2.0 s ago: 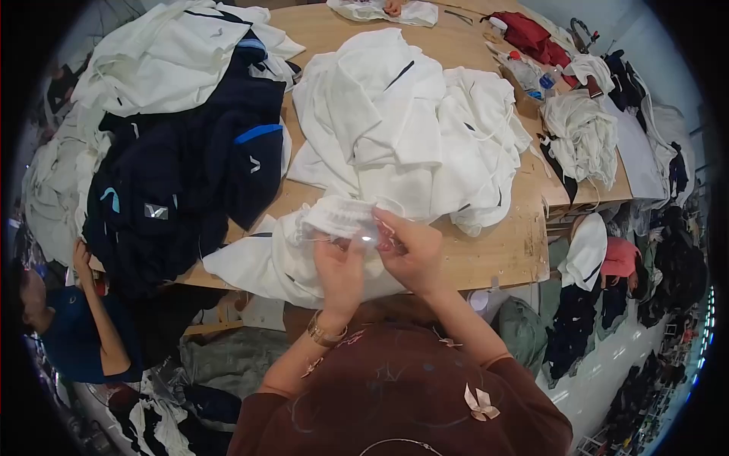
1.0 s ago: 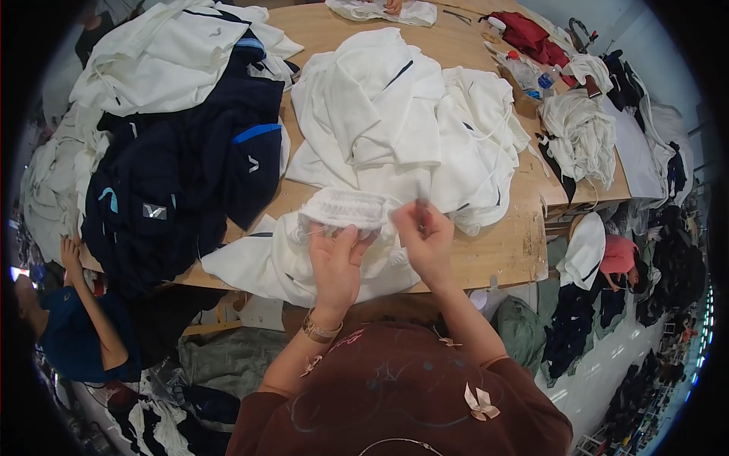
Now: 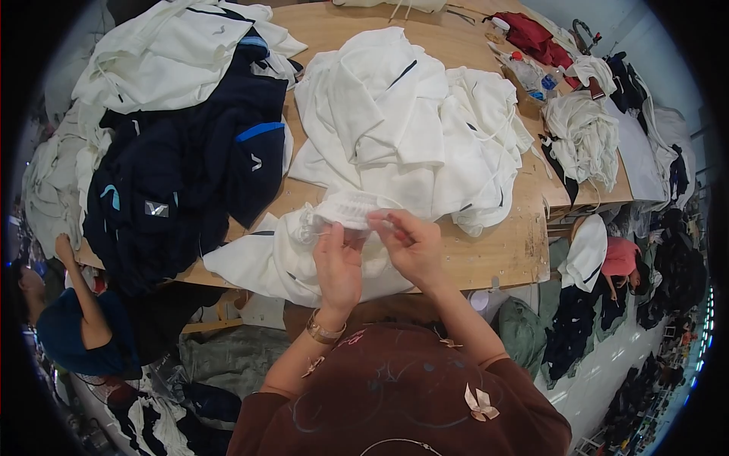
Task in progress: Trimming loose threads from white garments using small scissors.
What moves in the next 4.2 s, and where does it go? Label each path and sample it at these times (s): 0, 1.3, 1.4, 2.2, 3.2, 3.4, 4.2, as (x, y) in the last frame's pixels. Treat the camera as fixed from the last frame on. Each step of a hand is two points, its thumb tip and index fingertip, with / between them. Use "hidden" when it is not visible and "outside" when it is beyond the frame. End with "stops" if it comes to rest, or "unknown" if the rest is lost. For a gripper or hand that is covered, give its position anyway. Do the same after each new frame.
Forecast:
small red thread snips: (390, 227) (394, 197) (397, 198) (398, 208) (394, 212) (383, 220) (384, 221)
left hand: (333, 226)/(348, 213) (359, 224)/(342, 202) (358, 224)/(343, 202) (354, 218)/(344, 204) (357, 220)/(343, 205) stops
right hand: (375, 230)/(375, 215) (381, 208)/(380, 202) (382, 207)/(381, 202) (380, 223)/(382, 214) (382, 223)/(381, 219) (379, 226)/(382, 214) (379, 228)/(384, 217)

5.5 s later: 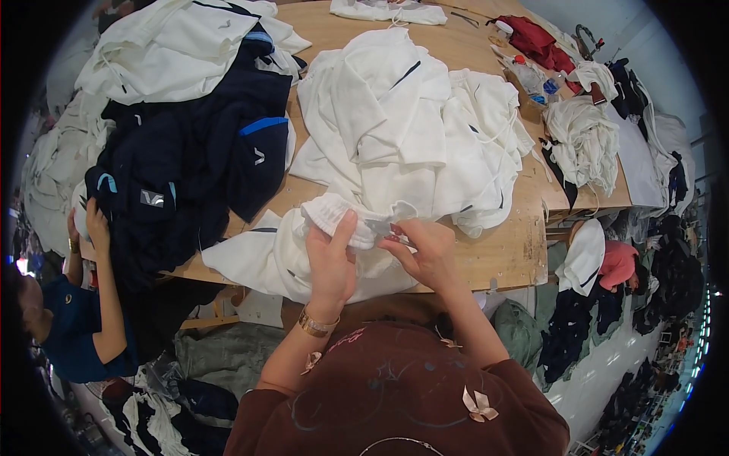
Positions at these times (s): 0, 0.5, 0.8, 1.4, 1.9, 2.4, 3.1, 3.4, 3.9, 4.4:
small red thread snips: (391, 235) (391, 233) (391, 233) (414, 207) (387, 219) (399, 210) (385, 228) (400, 233) (390, 231) (388, 230)
left hand: (349, 215)/(346, 205) (348, 214)/(343, 204) (353, 215)/(342, 202) (350, 214)/(339, 200) (366, 224)/(345, 207) (354, 215)/(341, 203) (355, 217)/(345, 208) (346, 210)/(342, 203) (349, 215)/(343, 207) (351, 216)/(344, 207)
right hand: (383, 245)/(400, 232) (382, 245)/(403, 233) (387, 243)/(403, 228) (394, 223)/(395, 219) (382, 226)/(387, 225) (383, 224)/(384, 220) (378, 235)/(386, 220) (388, 242)/(397, 230) (385, 241)/(402, 233) (380, 239)/(401, 236)

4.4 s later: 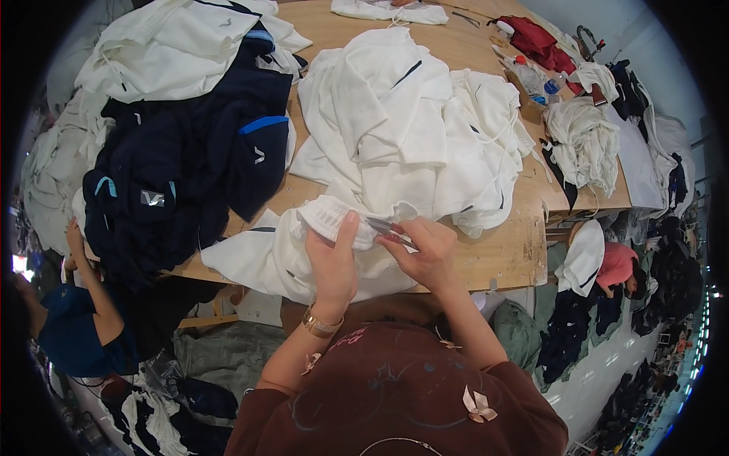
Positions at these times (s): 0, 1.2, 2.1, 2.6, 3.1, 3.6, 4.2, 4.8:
small red thread snips: (388, 230) hidden (393, 228) (393, 228) (392, 221) (397, 222) (383, 228) (414, 213)
left hand: (351, 216)/(344, 207) (352, 215)/(345, 207) (350, 213)/(340, 202) (359, 220)/(337, 194) (360, 222)/(337, 195) (357, 221)/(336, 195) (377, 237)/(346, 206) (362, 218)/(341, 197)

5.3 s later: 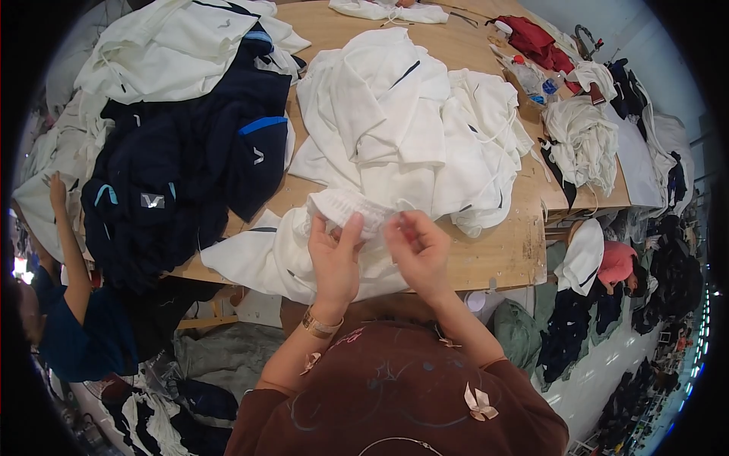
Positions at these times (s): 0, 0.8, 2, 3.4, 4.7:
small red thread snips: (406, 226) (410, 211) (387, 221) (410, 189) (399, 206)
right hand: (383, 234)/(390, 223) (391, 222)/(396, 214) (377, 234)/(396, 227) (393, 198)/(389, 195) (388, 210)/(383, 207)

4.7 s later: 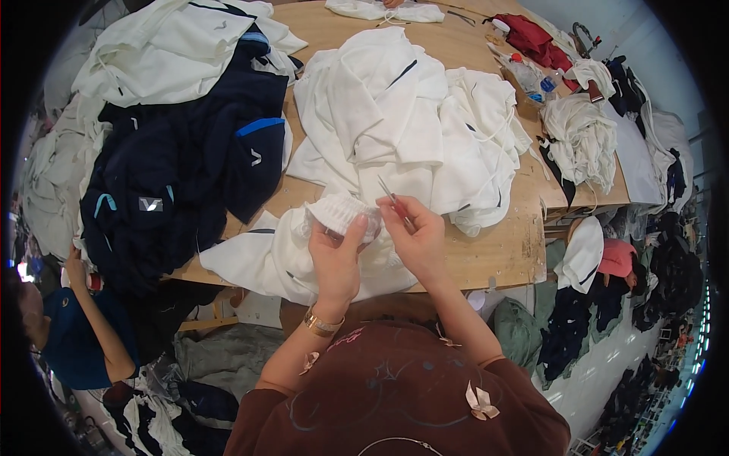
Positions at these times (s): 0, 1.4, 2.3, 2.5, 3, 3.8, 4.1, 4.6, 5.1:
small red thread snips: (398, 205) (401, 207) (390, 224) (390, 224) (392, 223) (394, 227) (395, 213) (439, 174) (416, 195)
left hand: (361, 218)/(345, 201) (350, 208)/(349, 194) (348, 209)/(344, 201) (349, 209)/(344, 200) (350, 211)/(344, 202) (345, 203)/(350, 198) (349, 204)/(356, 201) (349, 213)/(355, 193) (357, 219)/(362, 202)
right hand: (386, 210)/(382, 206) (388, 221)/(397, 218) (381, 235)/(398, 222) (382, 235)/(399, 223) (383, 234)/(402, 225) (387, 234)/(407, 229) (375, 227)/(391, 203) (414, 177)/(411, 178) (392, 201)/(391, 195)

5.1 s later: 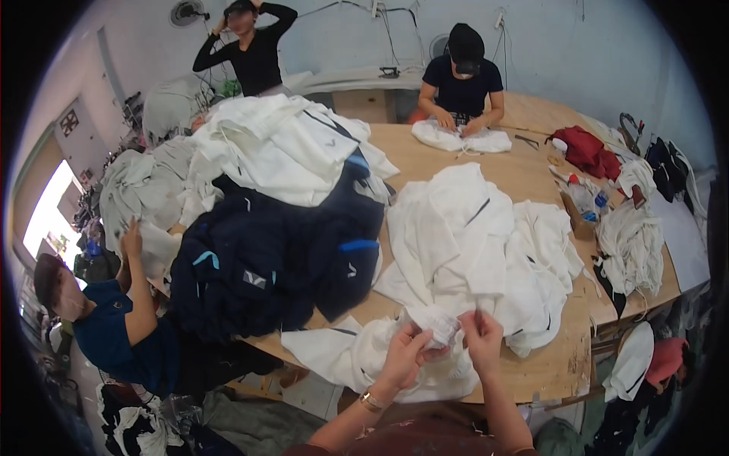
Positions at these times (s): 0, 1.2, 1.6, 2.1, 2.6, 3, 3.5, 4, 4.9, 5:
white shorts with elastic waistband: (385, 356) (432, 368) (418, 359) (400, 361) (401, 358) (405, 359) (402, 359) (403, 361) stops
small red thread snips: (478, 318) (451, 319) (488, 325) (464, 324) (460, 329) (463, 330) (467, 335) (456, 334) (467, 340) (461, 339)
left hand: (429, 333)/(435, 320) (430, 338)/(429, 324) (447, 341)/(443, 334) (429, 339)/(427, 334) (444, 337)/(441, 328) (443, 343)/(441, 327) (437, 341)/(442, 325) (435, 338)/(437, 327) (436, 324)/(434, 321) (437, 324)/(434, 322)
right hand: (458, 322)/(458, 318) (438, 339)/(438, 333) (468, 329)/(463, 327) (451, 334)/(451, 330) (450, 339)/(455, 336) (452, 333)/(453, 326) (466, 341)/(474, 341) (442, 345)/(450, 347) (460, 345)/(470, 346) (455, 347)/(467, 346)

